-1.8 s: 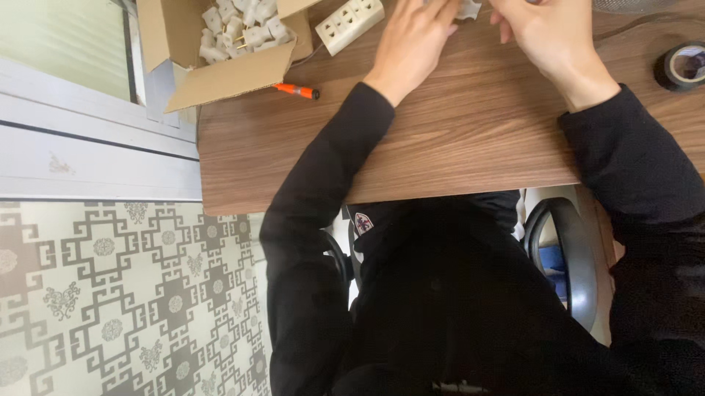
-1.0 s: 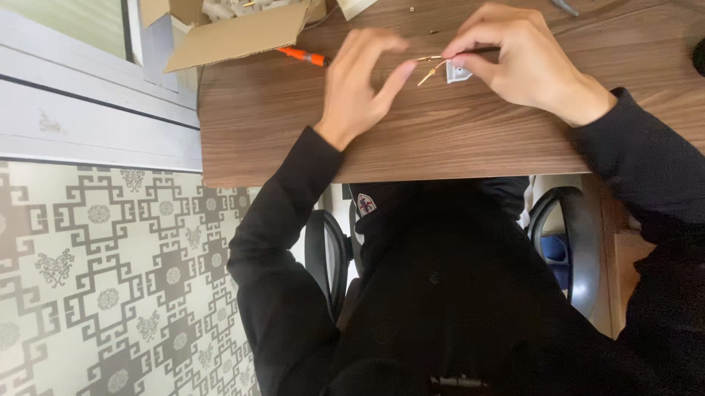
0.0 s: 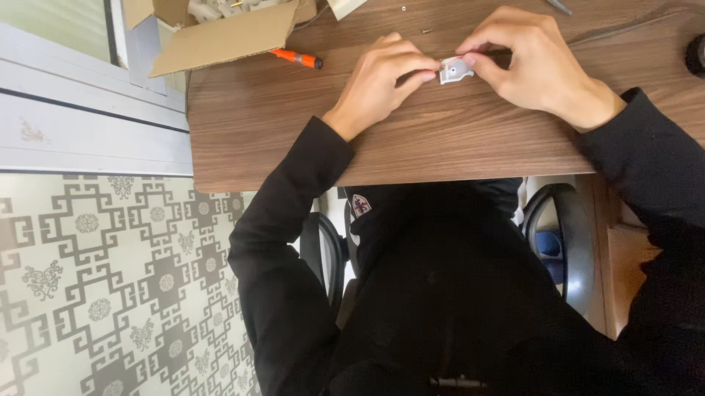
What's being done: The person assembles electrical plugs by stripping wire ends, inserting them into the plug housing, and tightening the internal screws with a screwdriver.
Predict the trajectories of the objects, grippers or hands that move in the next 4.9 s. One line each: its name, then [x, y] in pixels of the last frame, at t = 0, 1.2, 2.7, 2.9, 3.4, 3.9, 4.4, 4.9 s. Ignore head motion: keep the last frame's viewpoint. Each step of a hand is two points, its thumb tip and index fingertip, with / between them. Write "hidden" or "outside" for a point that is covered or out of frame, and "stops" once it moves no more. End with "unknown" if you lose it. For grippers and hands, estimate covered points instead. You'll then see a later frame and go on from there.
white plug housing half (cover): [456, 70] [479, 9] stops
white plug housing half (base): hidden outside [448, 79] stops
thin cord with brass pins: [611, 32] [671, 20] [609, 41] [610, 40] [611, 41] [610, 45] stops
left hand: [436, 74]/[440, 68] outside [437, 92]/[440, 89] [434, 90]/[437, 92] [436, 86]/[436, 88] [427, 85]/[439, 83] [433, 83]/[436, 88] [439, 87]/[437, 87]
right hand: [462, 58]/[461, 53] outside [464, 75]/[461, 70] [467, 73]/[460, 67] [466, 78]/[458, 66] [468, 79]/[462, 72] [467, 79]/[463, 70] [464, 77]/[456, 74]

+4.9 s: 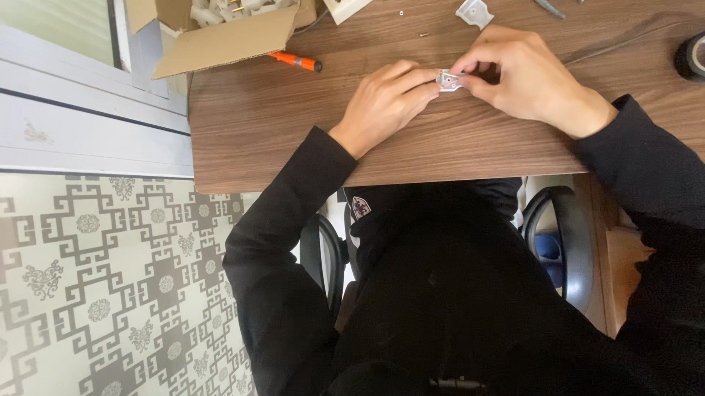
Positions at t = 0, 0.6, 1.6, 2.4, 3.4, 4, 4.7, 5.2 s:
left hand: [435, 90]/[434, 89] [433, 89]/[435, 89] [436, 91]/[436, 89] [438, 91]/[435, 90] [428, 74]/[426, 77] [429, 78]/[426, 81] [431, 76]/[429, 79] [433, 91]/[433, 90]
right hand: [460, 80]/[453, 76] [449, 76]/[446, 70] [443, 78]/[444, 69] [451, 92]/[451, 86] [447, 90]/[446, 88] [448, 93]/[441, 88] [457, 89]/[448, 87] [452, 88]/[440, 80]

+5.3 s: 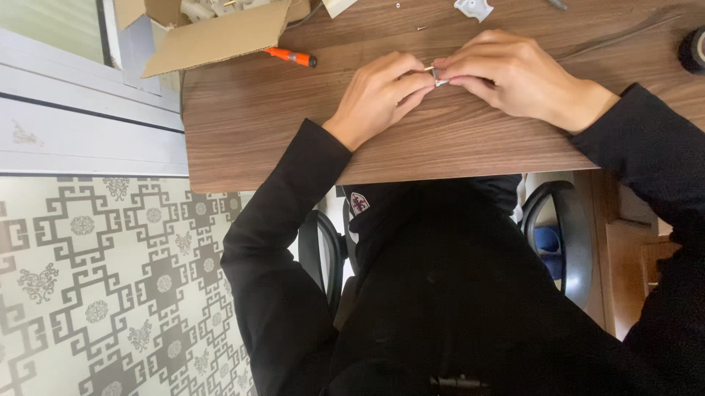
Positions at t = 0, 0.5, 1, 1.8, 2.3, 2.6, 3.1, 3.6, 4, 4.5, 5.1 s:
white plug housing half (cover): [473, 8] [473, 8] [473, 8] [473, 8] [473, 8] outside [469, 7] [472, 10] [448, 57] [452, 56] [454, 45]
white plug housing half (base): [438, 76] [450, 71] [449, 70] [454, 67] [453, 67] [453, 66] [449, 57] [450, 60] [442, 72] stops
thin cord with brass pins: [604, 44] [603, 43] [606, 41] [608, 29] [611, 23] [644, 23] [629, 21] [627, 23] [601, 34] [593, 38] [595, 34]
left hand: [433, 84]/[430, 85] [438, 85]/[443, 65] [440, 86]/[439, 74] [428, 76]/[443, 71] [427, 77]/[445, 69] [437, 86]/[444, 77] [433, 76]/[428, 76] [433, 80]/[431, 76] [430, 80]/[430, 75] [434, 77]/[436, 71] [435, 78]/[438, 65]
right hand: [449, 86]/[440, 75] [452, 83]/[442, 59] [465, 78]/[457, 71] [495, 60]/[473, 65] [469, 80]/[464, 71] [479, 2]/outside [472, 21]/[482, 14] [474, 25]/[477, 14] [445, 72]/[442, 57] [448, 68]/[448, 52] [449, 61]/[451, 40]

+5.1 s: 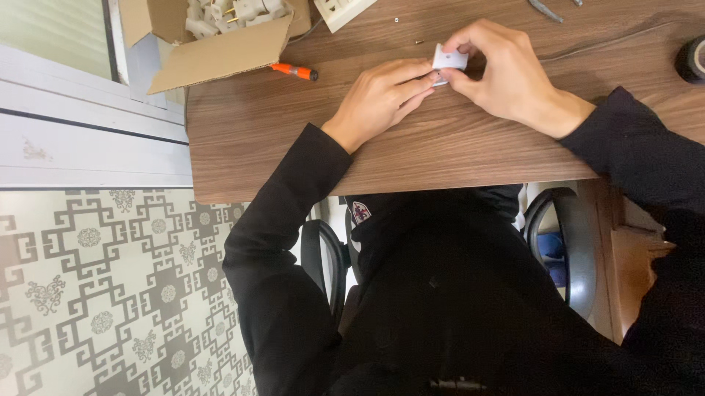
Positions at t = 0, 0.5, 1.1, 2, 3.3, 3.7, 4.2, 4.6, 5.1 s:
left hand: [433, 90]/[435, 78] [422, 92]/[436, 75] [424, 96]/[437, 74] [417, 70]/[421, 64] [416, 75]/[415, 80] [420, 74]/[423, 74] [421, 69]/[422, 70] [421, 70]/[419, 73] [424, 72]/[427, 65]

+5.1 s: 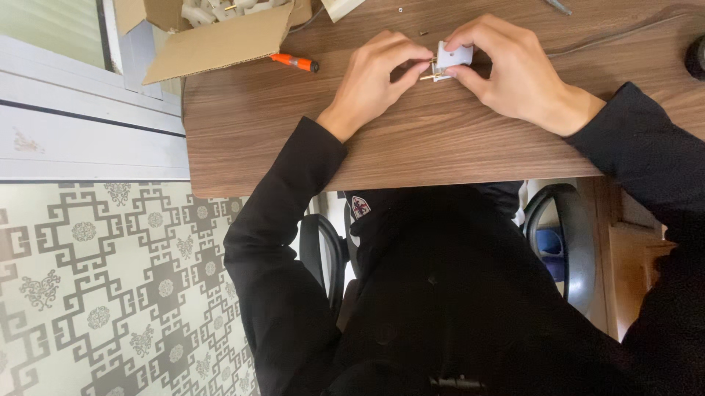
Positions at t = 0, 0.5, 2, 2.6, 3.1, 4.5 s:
white plug housing half (cover): [454, 55] [457, 53] [449, 68] [442, 68] [450, 71] [400, 53]
white plug housing half (base): [442, 74] [443, 73] [440, 79] [441, 76] [448, 78] [400, 60]
thin cord with brass pins: [595, 42] [593, 45] [592, 44] [596, 43] [593, 44] [528, 61]
left hand: [428, 64]/[431, 57] [423, 64]/[432, 65] [426, 67]/[429, 66] [445, 82]/[444, 54] [451, 90]/[449, 54] [396, 61]/[393, 38]
right hand: [447, 71]/[450, 48] [452, 66]/[454, 45] [444, 86]/[439, 67] [450, 83]/[440, 65] [449, 82]/[455, 57] [428, 6]/[426, 6]

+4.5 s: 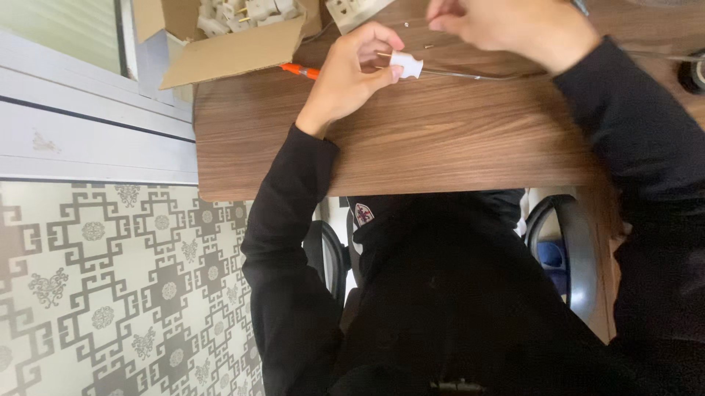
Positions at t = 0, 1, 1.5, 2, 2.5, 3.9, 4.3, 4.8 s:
white plug housing half (cover): [407, 65] [416, 22] [425, 2] [422, 3] [422, 15] [417, 15] [418, 17] [418, 39]
white plug housing half (base): [407, 72] [416, 17] outside outside [422, 11] [417, 18] [418, 22] [418, 44]
thin cord with brass pins: [529, 75] [582, 28] [578, 24] [578, 23] [590, 22] [603, 22] [605, 22] [611, 23]
left hand: [402, 73]/[400, 51] [413, 24]/[413, 3] [418, 14]/outside [415, 14]/outside [418, 18]/[417, 4] [415, 19]/[409, 5] [414, 20]/[407, 9] [425, 25]/[418, 20]
right hand: [433, 22]/[431, 22] [430, 18]/[434, 18] [434, 14]/[431, 9] [435, 14]/[424, 9] [432, 17]/[438, 3] [431, 52]/[442, 57] [443, 56]/[448, 59] [432, 35]/[428, 28]

